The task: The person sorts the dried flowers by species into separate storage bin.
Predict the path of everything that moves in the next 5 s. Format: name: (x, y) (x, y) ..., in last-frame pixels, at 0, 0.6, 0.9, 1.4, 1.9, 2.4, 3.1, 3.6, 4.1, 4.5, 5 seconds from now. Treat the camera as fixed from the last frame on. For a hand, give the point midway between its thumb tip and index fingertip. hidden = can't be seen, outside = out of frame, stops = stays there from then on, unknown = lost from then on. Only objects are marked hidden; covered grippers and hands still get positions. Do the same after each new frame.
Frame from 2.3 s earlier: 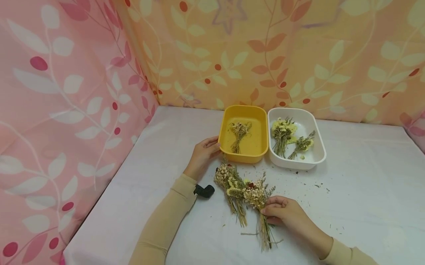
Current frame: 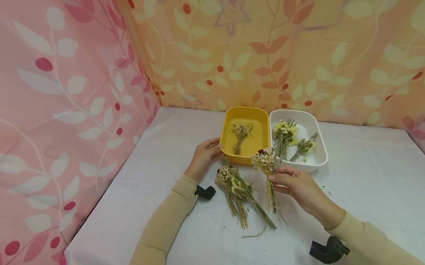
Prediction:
dried bouquet of white flowers with red bloom: (268, 171) (264, 145) (261, 136) (255, 128) (244, 129) (238, 132) stops
right hand: (272, 177) (266, 151) (262, 141) (257, 131) (245, 132) (238, 137) (236, 140) (242, 141) (259, 176) (262, 192) (257, 200)

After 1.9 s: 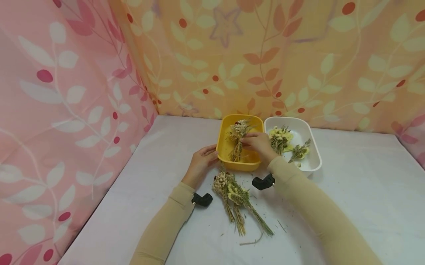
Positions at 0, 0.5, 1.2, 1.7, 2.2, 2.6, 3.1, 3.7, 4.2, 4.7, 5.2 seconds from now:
dried bouquet of white flowers with red bloom: (240, 135) (234, 138) stops
dried bouquet of yellow flowers with green stems: (245, 201) (245, 201) (245, 201) (245, 201) (245, 201) (245, 201) (245, 201) (245, 202) (244, 203) (249, 196) (255, 192)
right hand: (241, 138) (233, 143) (232, 146) (238, 147) (255, 181) (257, 197) (253, 205) (251, 211) (249, 215) (253, 208) (257, 202)

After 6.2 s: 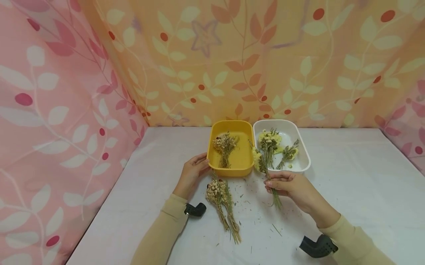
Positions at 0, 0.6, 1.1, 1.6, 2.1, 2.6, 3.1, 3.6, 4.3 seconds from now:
dried bouquet of yellow flowers with green stems: (264, 168) (273, 156) (279, 139) (279, 132) (281, 131) (276, 140) (273, 143) stops
right hand: (266, 182) (272, 167) (278, 147) (277, 136) (279, 136) (275, 144) (271, 148) stops

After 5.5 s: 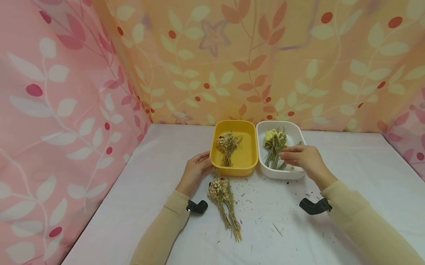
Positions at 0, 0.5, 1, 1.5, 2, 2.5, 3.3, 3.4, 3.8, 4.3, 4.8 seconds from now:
slim dried bouquet of white flowers with red bloom: (229, 203) (229, 203) (229, 203) (229, 203) (229, 203) (229, 203) (226, 202) (225, 202) (226, 201) (231, 200) (241, 191)
right hand: (281, 152) (270, 166) (260, 178) (249, 189) (240, 200) (233, 208) (226, 208) (226, 209) (228, 208) (232, 208) (242, 200)

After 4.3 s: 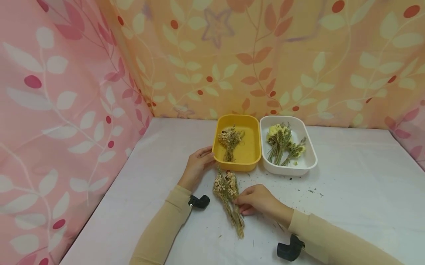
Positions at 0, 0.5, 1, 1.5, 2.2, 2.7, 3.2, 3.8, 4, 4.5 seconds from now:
slim dried bouquet of white flowers with red bloom: (233, 196) (243, 188) (248, 177) (245, 160) (242, 139) (238, 132) (236, 131) (235, 136) stops
right hand: (234, 204) (244, 196) (249, 187) (246, 170) (241, 148) (237, 138) (236, 136) (234, 142) stops

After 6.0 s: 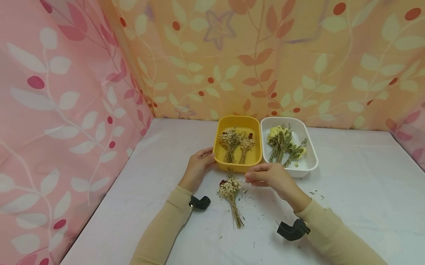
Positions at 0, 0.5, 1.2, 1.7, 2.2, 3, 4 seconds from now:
right hand: (246, 175) (244, 185) (238, 199) (234, 201) (233, 204) (233, 207) (237, 202)

